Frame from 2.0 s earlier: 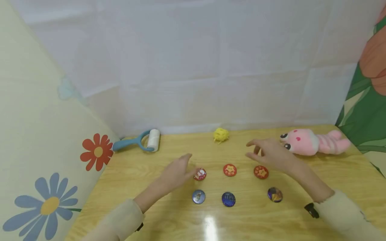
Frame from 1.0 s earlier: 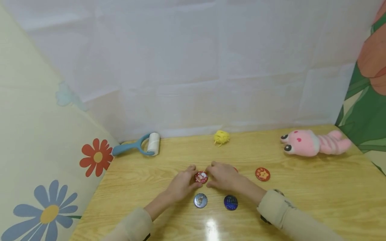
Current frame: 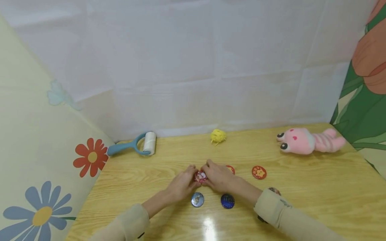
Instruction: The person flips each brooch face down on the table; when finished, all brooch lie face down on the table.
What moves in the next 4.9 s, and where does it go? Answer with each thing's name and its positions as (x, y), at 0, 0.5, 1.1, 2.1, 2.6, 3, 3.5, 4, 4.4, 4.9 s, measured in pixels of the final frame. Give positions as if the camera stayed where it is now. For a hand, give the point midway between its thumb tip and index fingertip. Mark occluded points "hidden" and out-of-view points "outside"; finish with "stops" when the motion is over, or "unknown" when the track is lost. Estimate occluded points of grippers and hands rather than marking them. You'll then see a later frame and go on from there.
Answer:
red brooch with white cartoon figure: (201, 176) (196, 164) (193, 153) (192, 152) (191, 152) (190, 151) (191, 151) (191, 153) (192, 162) (194, 173)
left hand: (187, 177) (183, 164) (180, 154) (183, 152) (180, 151) (179, 150) (180, 152) (180, 154) (180, 163) (183, 176)
right hand: (189, 175) (185, 163) (182, 152) (182, 151) (182, 150) (184, 147) (184, 149) (182, 153) (183, 162) (185, 173)

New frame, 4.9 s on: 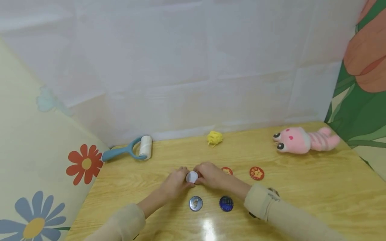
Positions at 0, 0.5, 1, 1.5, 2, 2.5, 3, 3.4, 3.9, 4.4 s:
red brooch with yellow emblem: (227, 172) (227, 172) (227, 172) (227, 172) (226, 174) (225, 175) (224, 171) (219, 154) stops
left hand: (180, 179) (183, 172) (205, 169) (207, 174) (210, 174) (210, 176) (209, 171) (204, 156) stops
right hand: (182, 177) (187, 172) (210, 170) (215, 172) (214, 172) (214, 173) (212, 169) (207, 154) stops

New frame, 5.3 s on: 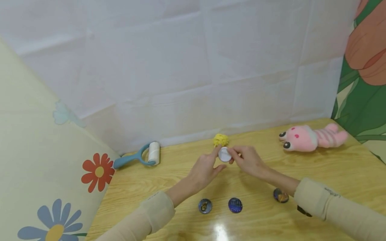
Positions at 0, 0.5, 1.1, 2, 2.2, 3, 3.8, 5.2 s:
red brooch with yellow emblem: (225, 155) (223, 159) (225, 166) (227, 173) stops
red brooch with yellow star: (264, 173) (264, 173) (264, 173) (264, 173) (264, 173) (264, 173) (258, 170) (253, 154)
left hand: (212, 155) (211, 160) (212, 169) (214, 174) (214, 174) (238, 170) (242, 175) (240, 160)
right hand: (215, 153) (210, 153) (213, 167) (215, 172) (215, 171) (252, 170) (250, 172) (243, 155)

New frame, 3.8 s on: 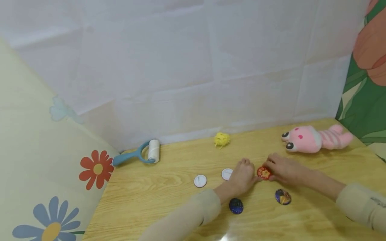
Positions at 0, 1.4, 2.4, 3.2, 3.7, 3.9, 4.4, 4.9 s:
red brooch with yellow star: (264, 173) (259, 157) (256, 146) (258, 143) (257, 149) (255, 152) (256, 154) (259, 161)
left hand: (243, 175) (242, 160) (241, 146) (239, 143) (241, 154) (241, 156) (239, 158) (242, 163)
right hand: (252, 172) (245, 156) (244, 144) (246, 141) (246, 147) (244, 148) (243, 153) (246, 158)

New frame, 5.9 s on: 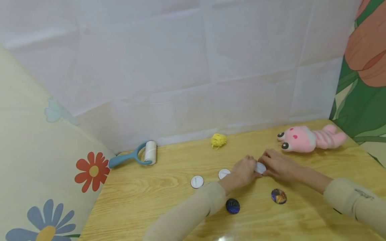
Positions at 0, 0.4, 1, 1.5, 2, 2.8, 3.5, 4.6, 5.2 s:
light blue brooch with figure: (202, 208) (202, 208) (202, 208) (202, 208) (203, 210) (204, 211) (198, 193) (193, 175) (196, 177)
left hand: (244, 171) (240, 169) (192, 194) (186, 209) (190, 208) (190, 207) (184, 193) (180, 174) (183, 177)
right hand: (247, 167) (246, 166) (205, 189) (196, 210) (193, 210) (191, 209) (187, 191) (182, 173) (188, 177)

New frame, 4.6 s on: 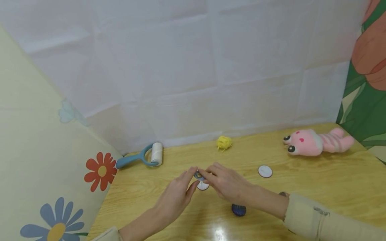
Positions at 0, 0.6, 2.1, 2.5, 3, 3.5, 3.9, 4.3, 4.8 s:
light blue brooch with figure: (200, 176) (203, 178) (203, 187) (207, 201) (207, 206) stops
left hand: (187, 175) (190, 178) (193, 187) (196, 202) (197, 206) (197, 204) (218, 204) (224, 209) (226, 207)
right hand: (189, 174) (195, 178) (193, 187) (196, 199) (196, 205) (198, 203) (218, 197) (228, 207) (226, 209)

